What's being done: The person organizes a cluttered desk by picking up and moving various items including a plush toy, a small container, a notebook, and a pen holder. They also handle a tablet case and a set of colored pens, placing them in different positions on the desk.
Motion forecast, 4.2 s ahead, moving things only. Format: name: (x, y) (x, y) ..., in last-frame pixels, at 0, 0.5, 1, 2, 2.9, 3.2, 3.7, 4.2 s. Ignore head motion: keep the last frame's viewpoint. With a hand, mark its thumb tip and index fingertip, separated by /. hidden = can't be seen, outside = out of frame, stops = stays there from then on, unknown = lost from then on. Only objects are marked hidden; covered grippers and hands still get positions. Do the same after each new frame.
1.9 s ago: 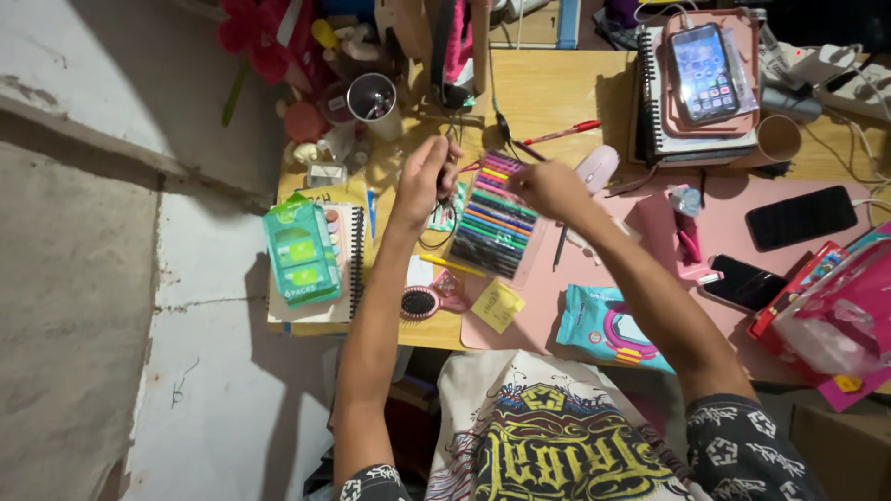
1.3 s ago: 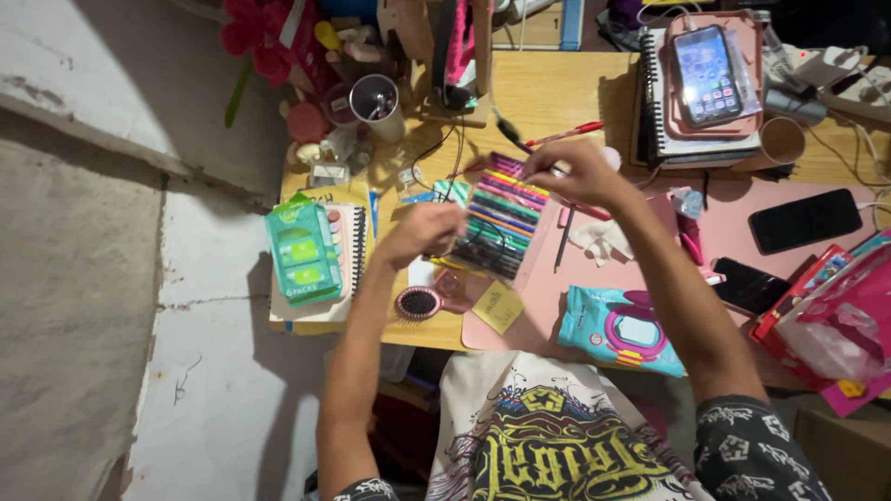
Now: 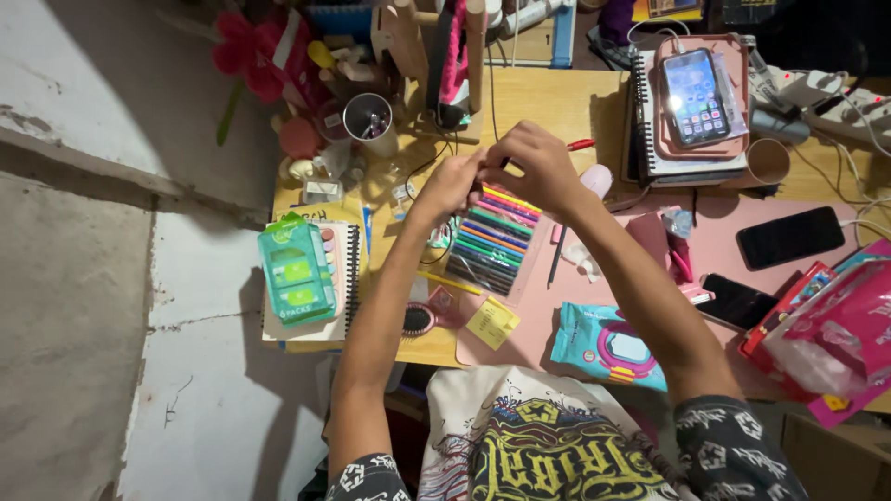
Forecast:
thin black cable: (452, 188) (459, 139) (485, 68) (470, 84) (443, 212) (485, 148) (518, 96) (494, 59)
left hand: (482, 147)/(484, 178) (421, 78)/(424, 109) outside/(496, 9) (449, 10)/outside (430, 212)/(418, 189) (478, 173)/(480, 147) (526, 75)/(528, 52) (448, 31)/(453, 8)
right hand: (486, 176)/(493, 163) (505, 88)/(500, 81) (475, 71)/(476, 56) (487, 62)/(506, 50) (451, 204)/(447, 197) (499, 150)/(491, 143) (521, 112)/(547, 43) (503, 22)/(509, 20)

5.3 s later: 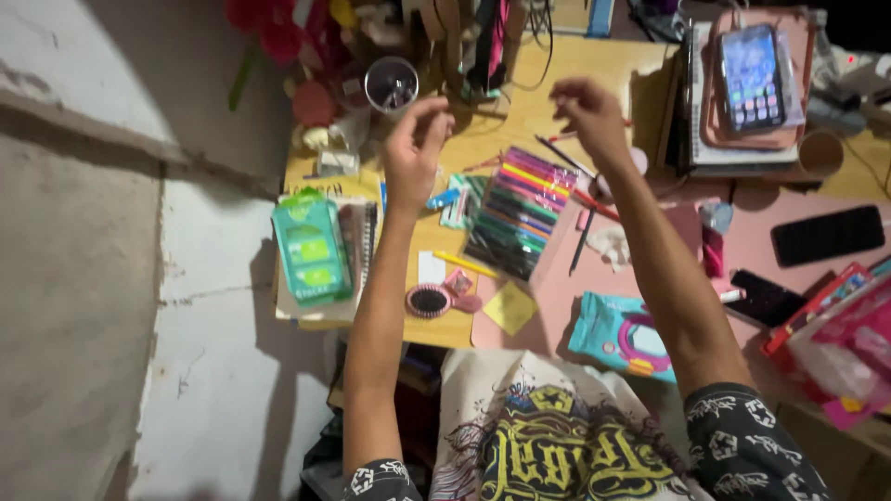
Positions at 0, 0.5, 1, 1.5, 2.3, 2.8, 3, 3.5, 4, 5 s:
clear pack of colored markers: (519, 213) (520, 209) (531, 202) (576, 230) (580, 221) stops
green and white striped packet: (462, 200) (462, 200) (462, 200) (462, 200) (494, 180) (442, 100) (458, 56) (463, 57) hidden hidden
small clear plastic case: (428, 173) (428, 173) (428, 173) (428, 173) (452, 200) stops
short red string: (482, 164) (482, 164) (482, 164) (482, 164) (482, 164) (482, 164) (482, 164) (482, 164) (482, 164) (526, 173)
left hand: (444, 119)/(444, 102) (484, 248)/(472, 225) (488, 244)/(475, 218) (442, 185)/(414, 177) (440, 214)/(424, 184) (436, 118)/(427, 108) (448, 86)/(442, 63) (462, 71)/(455, 62) (461, 60)/(457, 53) (531, 168)/(527, 156)
right hand: (562, 102)/(557, 88) (537, 213)/(563, 150) (560, 192)/(578, 156) (616, 217)/(643, 175) (505, 189)/(509, 165) (492, 140)/(497, 117) (513, 124)/(516, 110) (519, 101)/(521, 93) (522, 108)/(523, 103) (530, 181)/(534, 172)

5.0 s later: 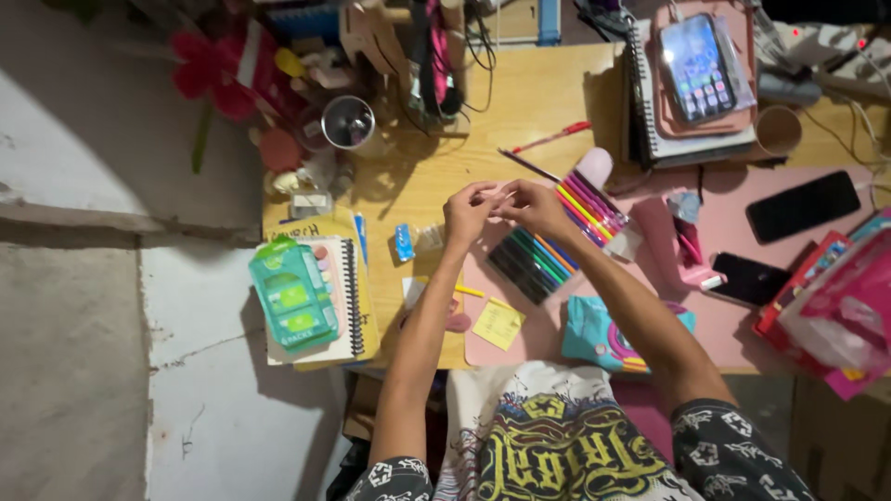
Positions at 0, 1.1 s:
short red string: (496, 200) (492, 240)
dark pencil: (530, 166) (533, 136)
left hand: (499, 197)/(494, 185) (483, 212)/(474, 193)
right hand: (499, 210)/(503, 200) (539, 142)/(538, 133)

